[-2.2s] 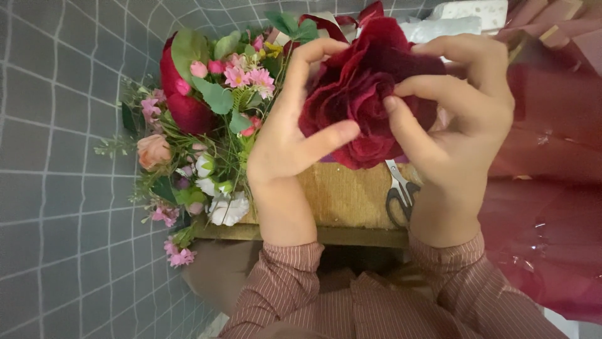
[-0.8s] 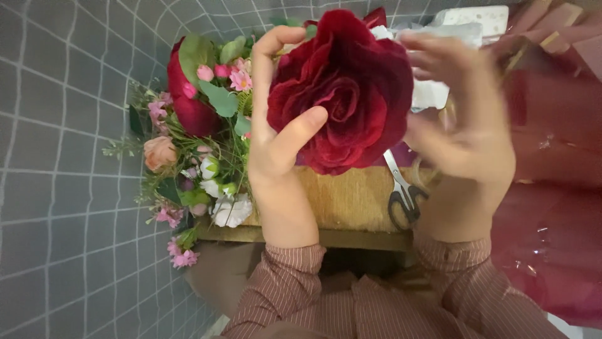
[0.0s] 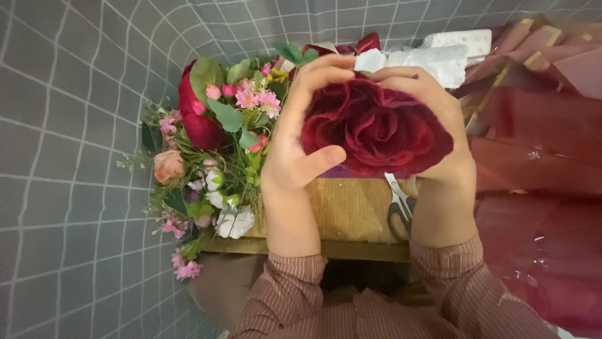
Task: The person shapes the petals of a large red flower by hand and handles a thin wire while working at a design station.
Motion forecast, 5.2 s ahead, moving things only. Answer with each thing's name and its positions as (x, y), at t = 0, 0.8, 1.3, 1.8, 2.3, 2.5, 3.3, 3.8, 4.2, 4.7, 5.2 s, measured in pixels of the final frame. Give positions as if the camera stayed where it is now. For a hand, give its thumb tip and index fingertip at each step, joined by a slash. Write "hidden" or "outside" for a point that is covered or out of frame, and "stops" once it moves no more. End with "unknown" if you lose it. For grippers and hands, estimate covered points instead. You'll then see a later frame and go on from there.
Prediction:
large dark red artificial rose: (374, 128) (378, 132) (387, 136) (386, 126) (386, 127) (388, 126) (383, 130) (375, 135) (373, 138) (376, 137) (375, 148)
left hand: (347, 147)/(352, 78) (349, 139)/(368, 88) (354, 152)/(376, 109) (301, 115)/(310, 90) (336, 127)/(348, 94) (343, 133)/(353, 98) (327, 110)/(333, 97) (331, 114)/(324, 90) (313, 103)/(313, 99) (323, 107)/(313, 95) (328, 111)/(322, 105)
right hand: (377, 136)/(377, 91) (385, 162)/(389, 106) (391, 154)/(393, 94) (393, 126)/(403, 110) (381, 163)/(391, 81) (381, 168)/(399, 64) (387, 168)/(404, 64) (392, 181)/(383, 81) (391, 178)/(377, 86) (401, 176)/(379, 93) (396, 188)/(371, 104)

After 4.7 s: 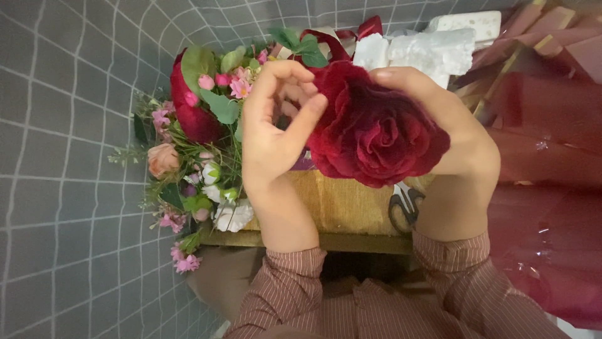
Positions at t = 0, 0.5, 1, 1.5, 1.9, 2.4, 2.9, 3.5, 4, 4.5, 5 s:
large dark red artificial rose: (376, 127) (376, 139) (378, 139) (381, 122) (369, 112) (373, 119) (374, 126) (268, 99) (383, 104) (388, 114) (371, 125)
left hand: (320, 95)/(310, 82) (325, 99)/(320, 94) (318, 99)/(317, 90) (287, 99)/(301, 98) (371, 167)/(332, 40) (384, 163)/(356, 86) (392, 146)/(382, 90) (264, 95)/(236, 73) (401, 112)/(371, 87) (364, 193)/(323, 31) (387, 150)/(371, 59)
right hand: (402, 168)/(380, 80) (398, 181)/(371, 92) (392, 168)/(378, 93) (400, 165)/(398, 69) (367, 150)/(383, 42) (363, 161)/(377, 43) (358, 144)/(364, 55) (334, 150)/(344, 58) (354, 131)/(395, 32) (386, 155)/(383, 77) (341, 181)/(367, 90)

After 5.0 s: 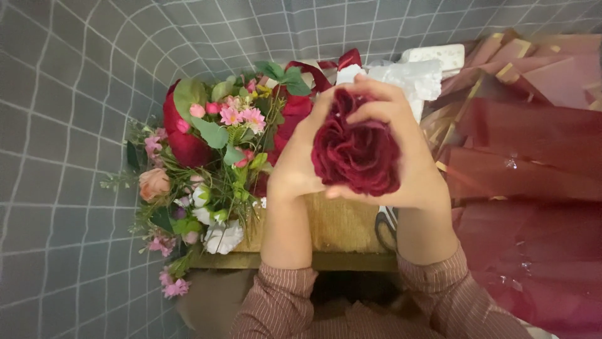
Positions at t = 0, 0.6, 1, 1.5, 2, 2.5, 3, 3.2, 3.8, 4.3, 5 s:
large dark red artificial rose: (356, 147) (356, 133) (366, 123) (348, 128) (361, 125) (356, 133) (353, 131) (354, 133) (356, 137) (353, 143) (347, 139)
left hand: (371, 169)/(353, 88) (368, 147)/(341, 92) (379, 134)/(360, 71) (358, 132)/(341, 122) (386, 150)/(345, 75) (362, 148)/(327, 74) (350, 141)/(318, 87) (349, 133)/(322, 92) (350, 141)/(327, 97) (355, 152)/(330, 95) (339, 142)/(317, 96)
right hand: (330, 199)/(349, 117) (359, 214)/(420, 74) (324, 204)/(367, 60) (377, 194)/(438, 50) (380, 149)/(369, 66) (367, 122)/(361, 71) (364, 118)/(370, 76) (372, 112)/(368, 83) (366, 126)/(375, 88) (361, 144)/(367, 91) (362, 155)/(367, 142)

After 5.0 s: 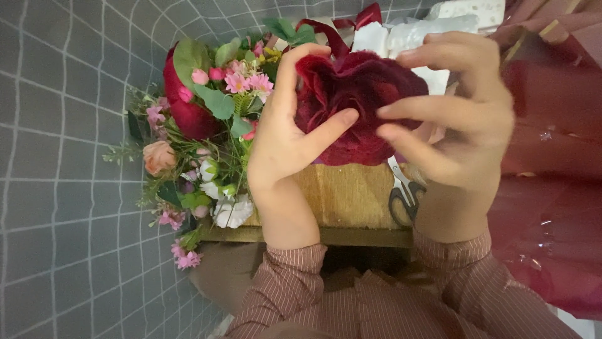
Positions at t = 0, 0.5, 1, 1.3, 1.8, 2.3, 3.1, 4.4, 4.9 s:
large dark red artificial rose: (360, 107) (360, 109) (368, 108) (374, 102) (359, 101) (351, 107) (365, 128) (372, 98) (378, 94)
left hand: (351, 110)/(327, 54) (354, 119)/(330, 63) (363, 118)/(339, 61) (369, 114)/(345, 57) (352, 103)/(329, 57) (346, 109)/(326, 58) (362, 145)/(346, 74) (332, 96)/(313, 39) (300, 89)/(301, 89)
right hand: (377, 126)/(384, 110) (379, 97)/(384, 105) (379, 101)/(388, 114) (388, 94)/(395, 108) (418, 92)/(425, 94) (389, 100)/(374, 103) (401, 80)/(415, 72) (368, 90)/(368, 41) (381, 92)/(375, 45)

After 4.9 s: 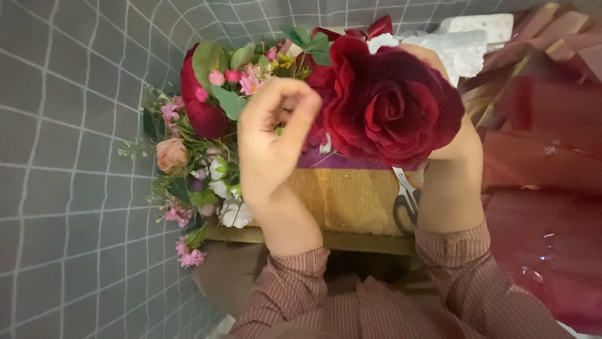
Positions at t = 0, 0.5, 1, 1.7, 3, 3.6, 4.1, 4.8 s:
large dark red artificial rose: (389, 104) (388, 112) (392, 103) (376, 104) (379, 96) (372, 116) (378, 110) (379, 87)
left hand: (316, 96)/(316, 95) (330, 93)/(328, 108) (324, 89)/(323, 116) (314, 91)/(315, 114) (372, 126)/(345, 38) (367, 112)/(360, 73) (374, 114)/(364, 61) (371, 161)/(351, 32)
right hand: (392, 102)/(389, 57) (404, 113)/(387, 67) (394, 97)/(378, 55) (371, 96)/(368, 50) (387, 145)/(382, 124) (404, 149)/(404, 129) (372, 123)/(375, 90) (391, 122)/(404, 97)

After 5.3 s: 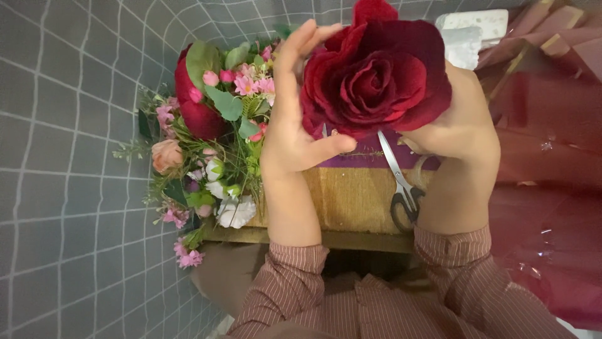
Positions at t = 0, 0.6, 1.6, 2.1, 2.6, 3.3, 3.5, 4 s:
large dark red artificial rose: (375, 75) (377, 92) (380, 115) (380, 117) (378, 118) (380, 111) (380, 110) (374, 123)
left hand: (355, 142)/(310, 27) (369, 163)/(331, 44) (377, 165)/(354, 58) (372, 141)/(351, 65) (370, 132)/(358, 80) (377, 142)/(353, 66) (362, 167)/(329, 46) (375, 144)/(364, 58)
right hand: (396, 112)/(404, 96) (383, 131)/(403, 55) (393, 135)/(400, 80) (391, 145)/(396, 83) (388, 140)/(384, 92) (392, 129)/(398, 86) (393, 130)/(402, 79) (379, 156)/(378, 86)

